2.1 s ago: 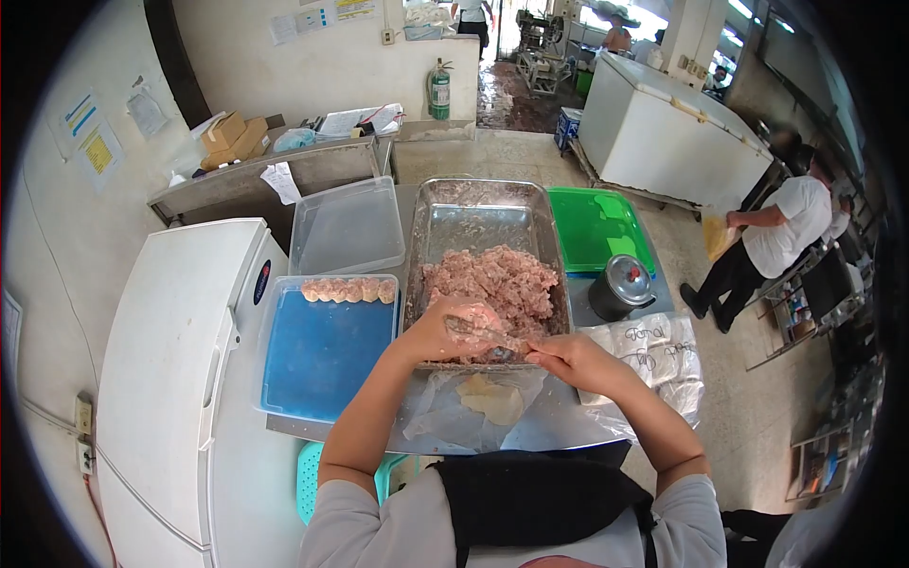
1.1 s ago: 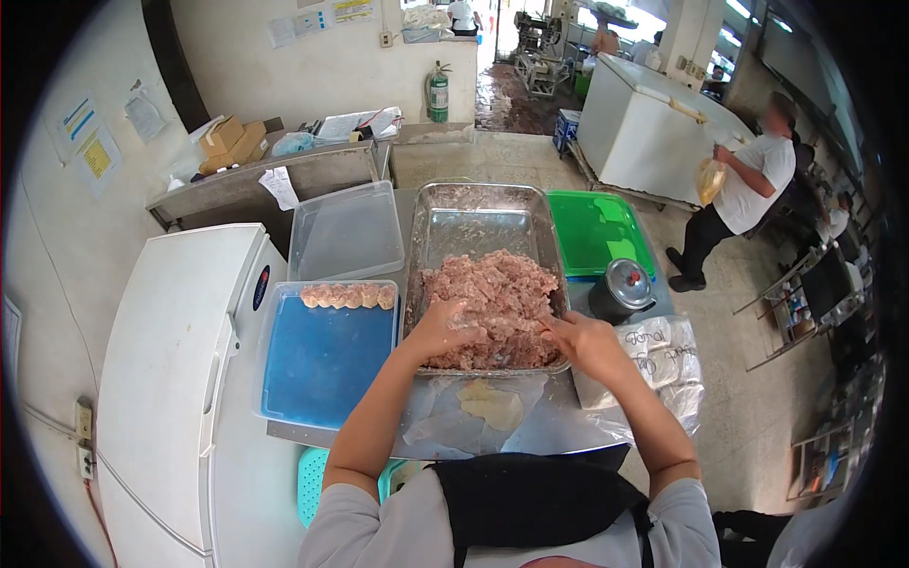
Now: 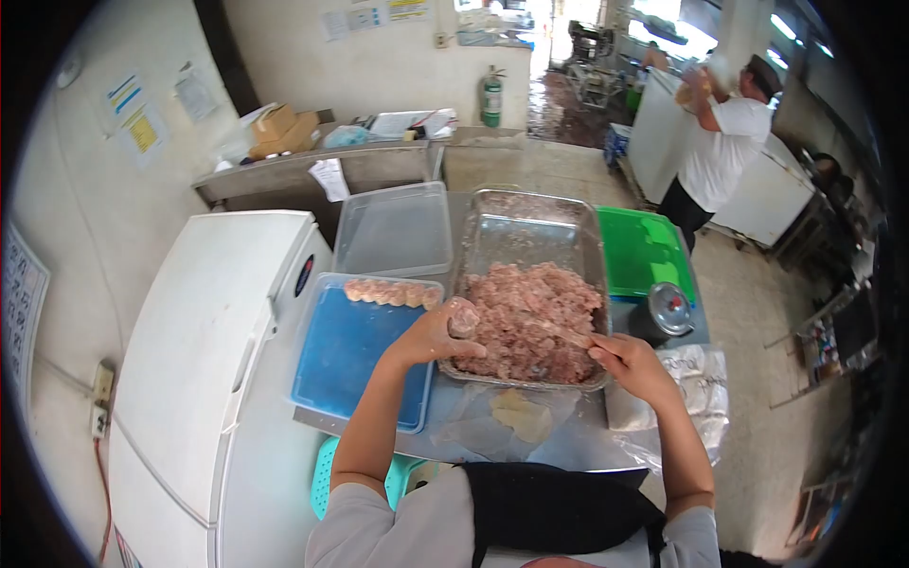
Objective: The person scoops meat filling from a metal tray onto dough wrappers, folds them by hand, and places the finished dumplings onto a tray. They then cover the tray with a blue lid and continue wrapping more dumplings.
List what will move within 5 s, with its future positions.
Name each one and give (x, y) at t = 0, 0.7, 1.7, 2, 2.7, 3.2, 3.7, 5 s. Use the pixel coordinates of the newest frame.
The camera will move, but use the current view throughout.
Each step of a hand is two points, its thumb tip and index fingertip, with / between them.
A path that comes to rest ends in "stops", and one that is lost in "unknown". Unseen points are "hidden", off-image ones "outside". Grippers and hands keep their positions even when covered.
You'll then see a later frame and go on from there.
metal spreading knife: (562, 334) (561, 334) (572, 375) (577, 360) (575, 370) (565, 310) (584, 343) (601, 359)
meat-filled dumpling: (462, 322) (341, 292) stops
meat-filled dumpling: hidden hidden hidden (534, 408) (536, 382) (542, 304) (514, 322) (551, 334)
left hand: (481, 350)/(474, 315) (349, 293)/(327, 265) (532, 430)/(535, 422) (546, 431)/(546, 426) (520, 364)/(529, 361) (513, 288)/(543, 282) (484, 284)/(518, 285) (564, 354)/(561, 319)
right hand: (596, 355)/(592, 339) (572, 359)/(568, 350) (589, 382)/(601, 386) (603, 365)/(610, 369) (587, 373)/(587, 374) (574, 333)/(568, 319) (598, 363)/(596, 353) (621, 379)/(621, 373)

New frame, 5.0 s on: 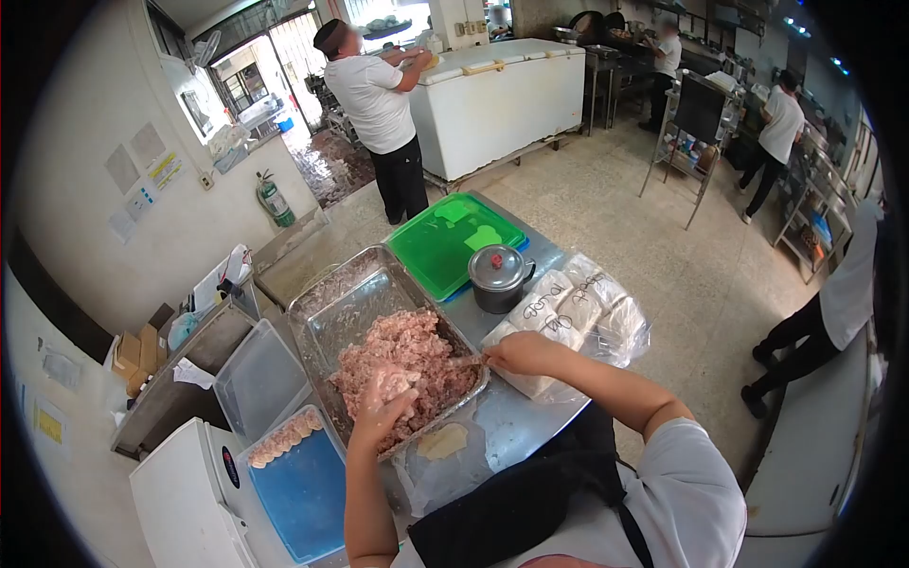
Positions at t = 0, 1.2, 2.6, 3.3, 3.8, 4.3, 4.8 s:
metal spreading knife: (463, 362) (412, 390) (416, 365) (448, 393) (436, 368) (446, 396) (442, 401)
meat-filled dumpling: (393, 386) (364, 406) (246, 463) stops
dough wrapper with meat filling: hidden hidden hidden hidden hidden (431, 453) (410, 448)
left hand: (416, 393)/(396, 367) (392, 406)/(376, 394) (246, 460)/(221, 449) (413, 467)/(405, 448) (440, 456)/(436, 446) (436, 454)/(431, 447) (409, 453)/(405, 441)
right hand: (493, 363)/(491, 357) (452, 387)/(438, 376) (439, 368)/(435, 358) (473, 388)/(478, 388) (454, 357)/(466, 353) (458, 392)/(483, 377) (461, 390)/(479, 380)

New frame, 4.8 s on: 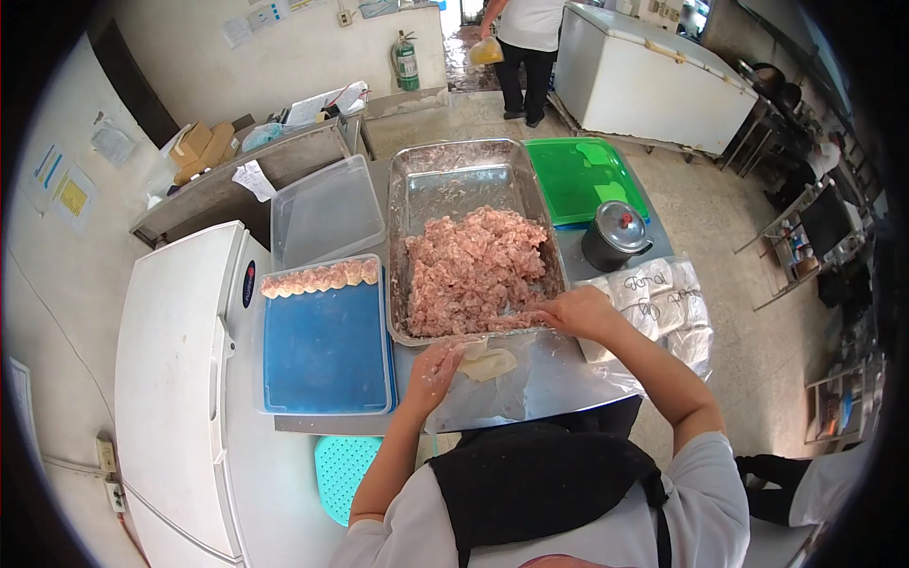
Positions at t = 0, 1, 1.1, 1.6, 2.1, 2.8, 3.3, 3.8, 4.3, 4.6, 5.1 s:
metal spreading knife: (517, 318) (497, 276) (503, 287) (505, 286) (513, 293) (525, 278) (515, 290) (525, 266) (535, 293) (524, 298) (552, 314)
dough wrapper with meat filling: (469, 348) (476, 272) (460, 281) (460, 271) (471, 290) (432, 268) (457, 288) (442, 279) (490, 284) hidden hidden
meat-filled dumpling: hidden hidden hidden hidden hidden hidden hidden hidden hidden (496, 362) (452, 343)
left hand: (465, 353)/(466, 339) (432, 258)/(462, 248) (421, 263)/(450, 253) (419, 245)/(457, 243) (492, 306)/(492, 250) (405, 249)/(439, 251) (485, 311)/(477, 274) (450, 292)/(445, 267) (476, 358)/(481, 341) (498, 375)/(501, 361) (435, 336)/(443, 325)
right hand: (543, 318)/(561, 318) (517, 297)/(514, 277) (527, 301)/(523, 282) (535, 308)/(529, 288) (558, 318)/(547, 306) (554, 297)/(553, 291) (556, 311)/(547, 296) (561, 281)/(542, 267) (561, 301)/(561, 303) (540, 300)/(539, 304) (584, 311)/(591, 312)

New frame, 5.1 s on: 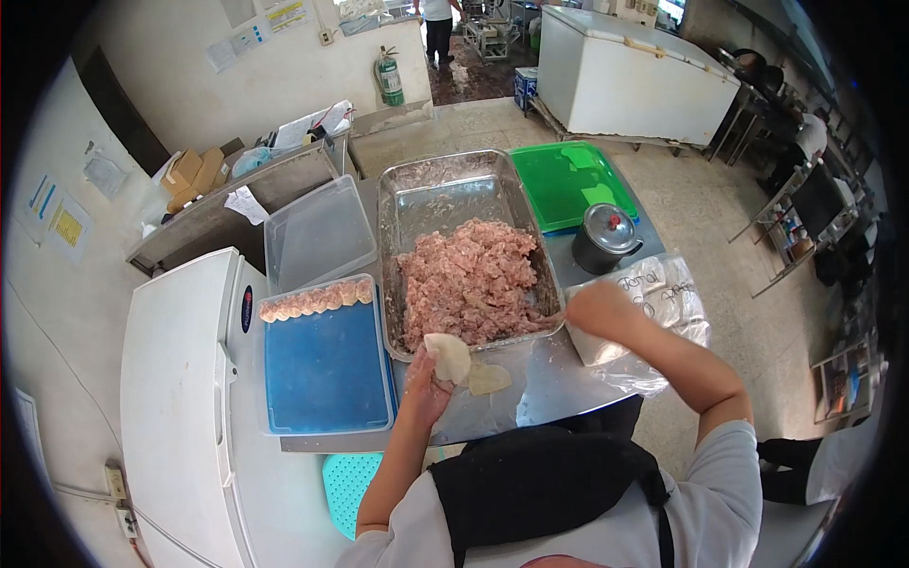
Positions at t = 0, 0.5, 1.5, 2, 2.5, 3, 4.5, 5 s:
metal spreading knife: (545, 321) (518, 328) (485, 285) (484, 296) (485, 307) (479, 298) (491, 282) (500, 297)
meat-filled dumpling: (447, 356) (425, 338) (441, 293) (430, 298) (438, 313) (434, 296) (351, 310) (364, 304)
left hand: (431, 351)/(437, 339) (413, 332)/(416, 320) (425, 284)/(430, 274) (385, 274)/(424, 266) (465, 324)/(452, 268) (466, 314)/(457, 288) (366, 325)/(337, 292) (369, 321)/(355, 284)
right hand: (576, 316)/(584, 316) (544, 328)/(550, 331) (510, 297)/(510, 284) (521, 311)/(513, 293) (532, 324)/(524, 310) (529, 314)/(520, 295) (519, 294)/(519, 286) (528, 299)/(524, 291)

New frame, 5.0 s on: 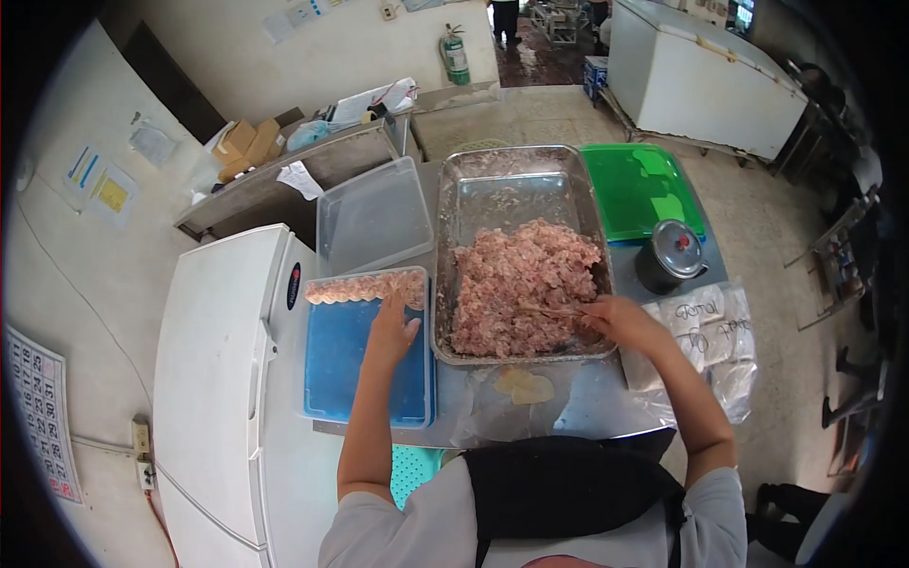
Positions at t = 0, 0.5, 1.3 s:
metal spreading knife: (557, 311) (565, 317) (574, 324)
round dough wrapper: hidden (532, 386) (513, 341)
left hand: (418, 319)/(407, 280) (535, 401)/(535, 387) (499, 339)/(506, 324)
right hand: (585, 318)/(582, 308) (592, 319)/(607, 319) (590, 320)/(577, 335)

